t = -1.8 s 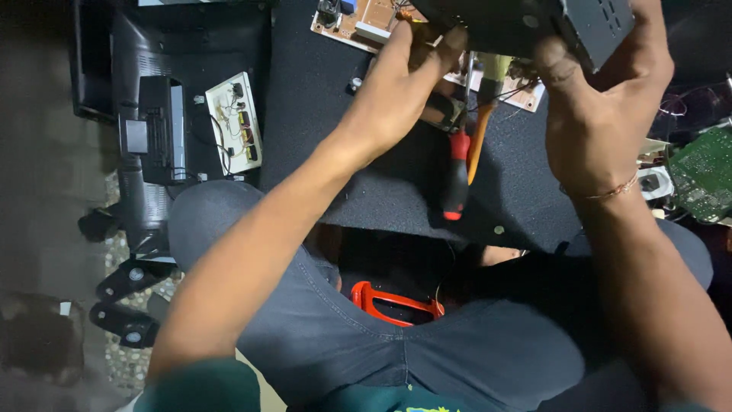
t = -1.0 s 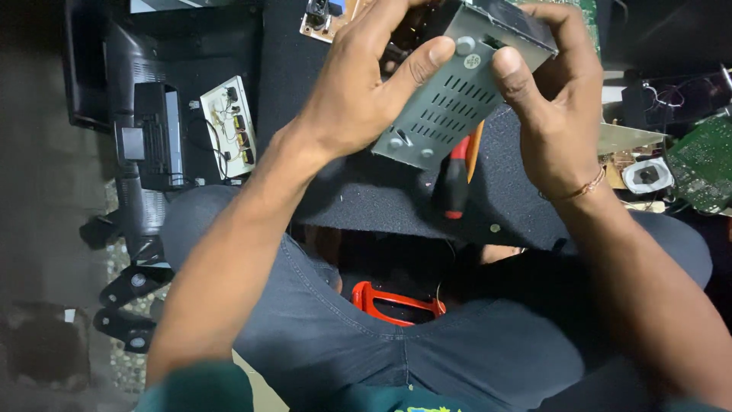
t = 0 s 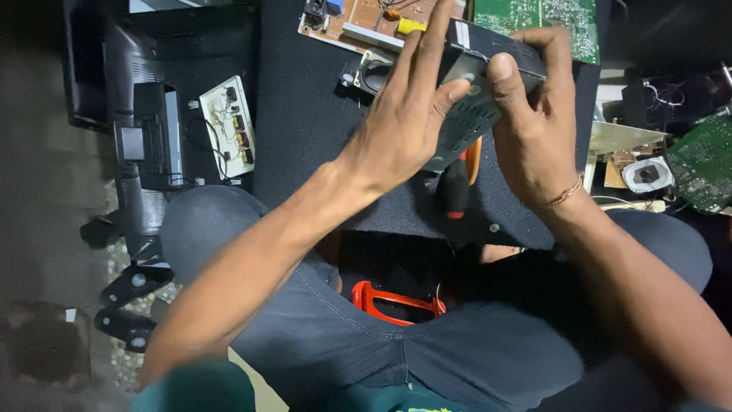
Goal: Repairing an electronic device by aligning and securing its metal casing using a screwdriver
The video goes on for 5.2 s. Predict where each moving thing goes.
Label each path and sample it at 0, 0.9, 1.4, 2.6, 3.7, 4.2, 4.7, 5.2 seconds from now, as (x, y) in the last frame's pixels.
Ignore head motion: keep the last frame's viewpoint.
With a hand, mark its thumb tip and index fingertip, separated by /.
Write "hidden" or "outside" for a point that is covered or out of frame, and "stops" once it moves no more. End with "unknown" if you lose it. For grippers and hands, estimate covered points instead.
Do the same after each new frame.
dark metal set-top box with vents: (478, 89) (469, 94) (477, 119) (459, 59) (464, 108) (458, 121) (456, 121) (455, 110)
left hand: (464, 83)/(449, 5) (462, 76)/outside (500, 125)/(489, 26) (480, 96)/(488, 114) (418, 21)/(448, 18) (407, 47)/(423, 24) (406, 41)/(415, 26) (407, 18)/(453, 24)
right hand: (501, 59)/(508, 50) outside/(521, 27) (546, 41)/(488, 53) (467, 60)/(440, 57) (553, 35)/(473, 15) (541, 67)/(476, 63) (529, 56)/(476, 49) (534, 36)/(456, 34)

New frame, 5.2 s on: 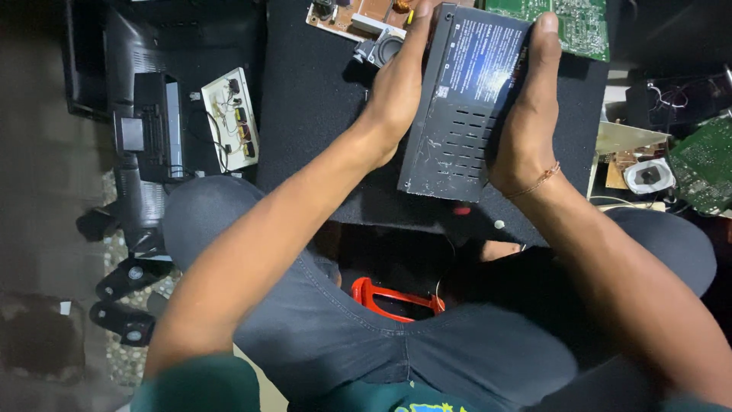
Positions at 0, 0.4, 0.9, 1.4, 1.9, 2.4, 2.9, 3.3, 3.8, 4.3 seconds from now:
dark metal set-top box with vents: (467, 103) (502, 93) (505, 136) (503, 148) (498, 148) (493, 149) (506, 152) (496, 152) (488, 155) (477, 162)
small silver screw: hidden hidden hidden hidden hidden (364, 94) (414, 90) (476, 86) (464, 73) (460, 73)
left hand: (422, 8)/(466, 16) (414, 11)/(438, 31) (371, 97)/(367, 93) (367, 108)/(366, 99) (377, 104)/(367, 100) (360, 92)/(352, 89) (358, 87)/(356, 86) (463, 92)/(470, 88) (458, 69)/(463, 60) (446, 73)/(447, 63)
right hand: (552, 27)/(470, 25) (602, 14)/(482, 11) (594, 85)/(514, 101) (586, 101)/(511, 101) (568, 103)/(513, 113) (558, 103)/(508, 110) (571, 104)/(511, 106) (563, 100)/(512, 117) (548, 98)/(503, 111) (497, 106)/(495, 96)

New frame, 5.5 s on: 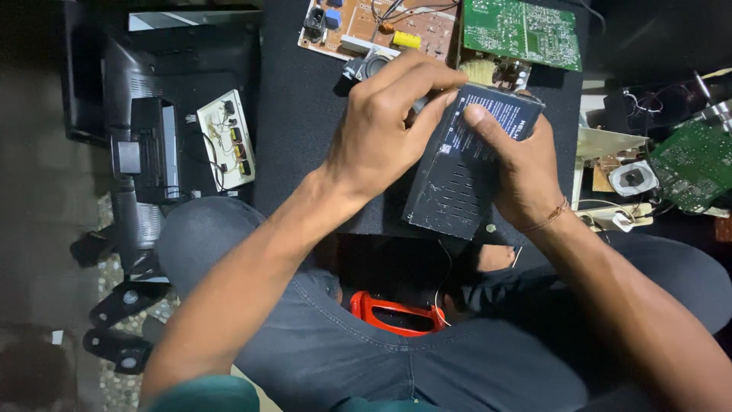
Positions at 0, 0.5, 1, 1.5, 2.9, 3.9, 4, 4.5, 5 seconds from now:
dark metal set-top box with vents: (469, 160) (466, 163) (462, 163) (461, 160) (456, 159) (471, 137) (485, 129) (500, 118) (533, 89)
left hand: (451, 91)/(462, 79) (451, 99)/(460, 87) (452, 96)/(465, 81) (451, 91)/(467, 66) (446, 90)/(453, 76) (390, 52)/(378, 59) (365, 71)/(342, 68) (338, 116)/(354, 109) (436, 84)/(414, 132)
right hand: (471, 112)/(477, 106) (468, 115)/(477, 108) (468, 111)/(475, 104) (465, 108)/(471, 93) (462, 108)/(466, 103) (479, 90)/(492, 99) (503, 74)/(496, 87) (532, 60)/(517, 69) (603, 25)/(563, 23)

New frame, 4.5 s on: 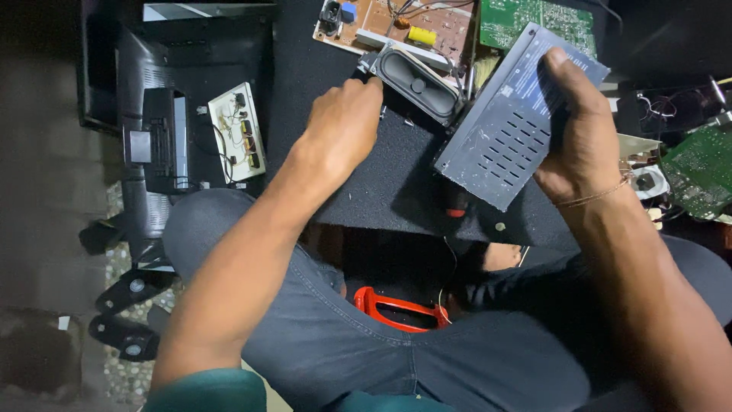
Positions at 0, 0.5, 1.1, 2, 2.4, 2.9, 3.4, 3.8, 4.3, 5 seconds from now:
dark metal set-top box with vents: (517, 114) (553, 86) (556, 58) (603, 55) (587, 65) (544, 79) (529, 85) (510, 89) (516, 84) (516, 82)
red and black screwdriver: (456, 200) (456, 200) (456, 200) (452, 102) (326, 40) (333, 80) (347, 65) (337, 85) stops
left hand: (352, 110)/(368, 103) (457, 76)/(430, 125) (470, 44)/(476, 105) (461, 119)/(441, 144) (319, 65)/(305, 58) (327, 95)/(309, 94) (358, 79)/(315, 54) (466, 75)/(456, 100) (469, 89)/(460, 86) (465, 94)/(445, 120)
right hand: (552, 57)/(536, 66) (628, 21)/(585, 20) (587, 21)/(573, 15) (651, 20)/(620, 13) (627, 35)/(607, 34) (568, 54)/(564, 48) (549, 65)/(552, 62) (523, 61)/(516, 72) (534, 47)/(524, 39) (560, 31)/(523, 32)

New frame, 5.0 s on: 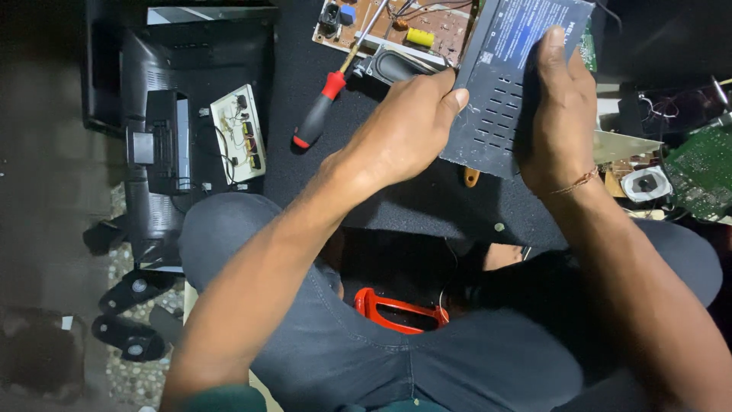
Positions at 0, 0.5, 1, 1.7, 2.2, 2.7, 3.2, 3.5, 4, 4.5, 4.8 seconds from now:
dark metal set-top box with vents: (512, 82) (507, 77) (503, 90) (485, 116) (463, 118) (455, 147) (457, 155) (461, 156) (450, 137) (437, 128) (430, 135)
left hand: (462, 95)/(443, 121) (462, 92)/(439, 112) (464, 91)/(441, 113) (432, 18)/(447, 4) (394, 1)/(480, 31) (416, 42)/(452, 65) (420, 49)/(448, 79) (420, 48)/(438, 88) (413, 30)/(429, 61) (400, 16)/(423, 65) (392, 18)/(427, 50)
right hand: (555, 31)/(519, 33) (587, 13)/(517, 19) (594, 31)/(513, 23) (555, 44)/(500, 39) (537, 51)/(486, 91) (489, 109)/(478, 88) (463, 142)/(470, 87) (490, 145)/(478, 82) (491, 122)/(475, 64) (465, 121)/(445, 69) (427, 140)/(418, 69)

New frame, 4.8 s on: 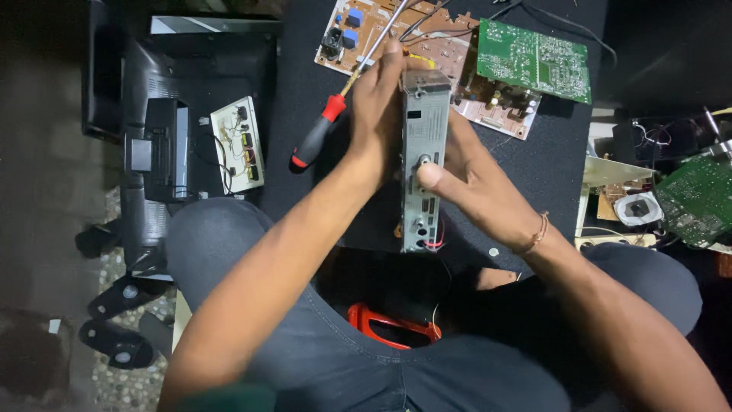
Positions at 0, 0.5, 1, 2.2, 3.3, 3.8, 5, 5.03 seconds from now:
dark metal set-top box with vents: (426, 160) (442, 135) (451, 133) (488, 105) (457, 166) (456, 165) (505, 87) (506, 86)
left hand: (392, 46)/(425, 75) (426, 40)/(451, 9) (489, 95)/(444, 10) (446, 67)/(479, 89) (409, 37)/(511, 82) (414, 38)/(512, 84) (480, 163)/(459, 50) (477, 162)/(459, 50)
right hand: (422, 170)/(415, 97) (443, 145)/(441, 65) (467, 135)/(424, 104) (528, 67)/(487, 64) (459, 134)/(453, 137) (460, 129)/(452, 131) (591, 83)/(507, 60) (595, 80)/(509, 56)

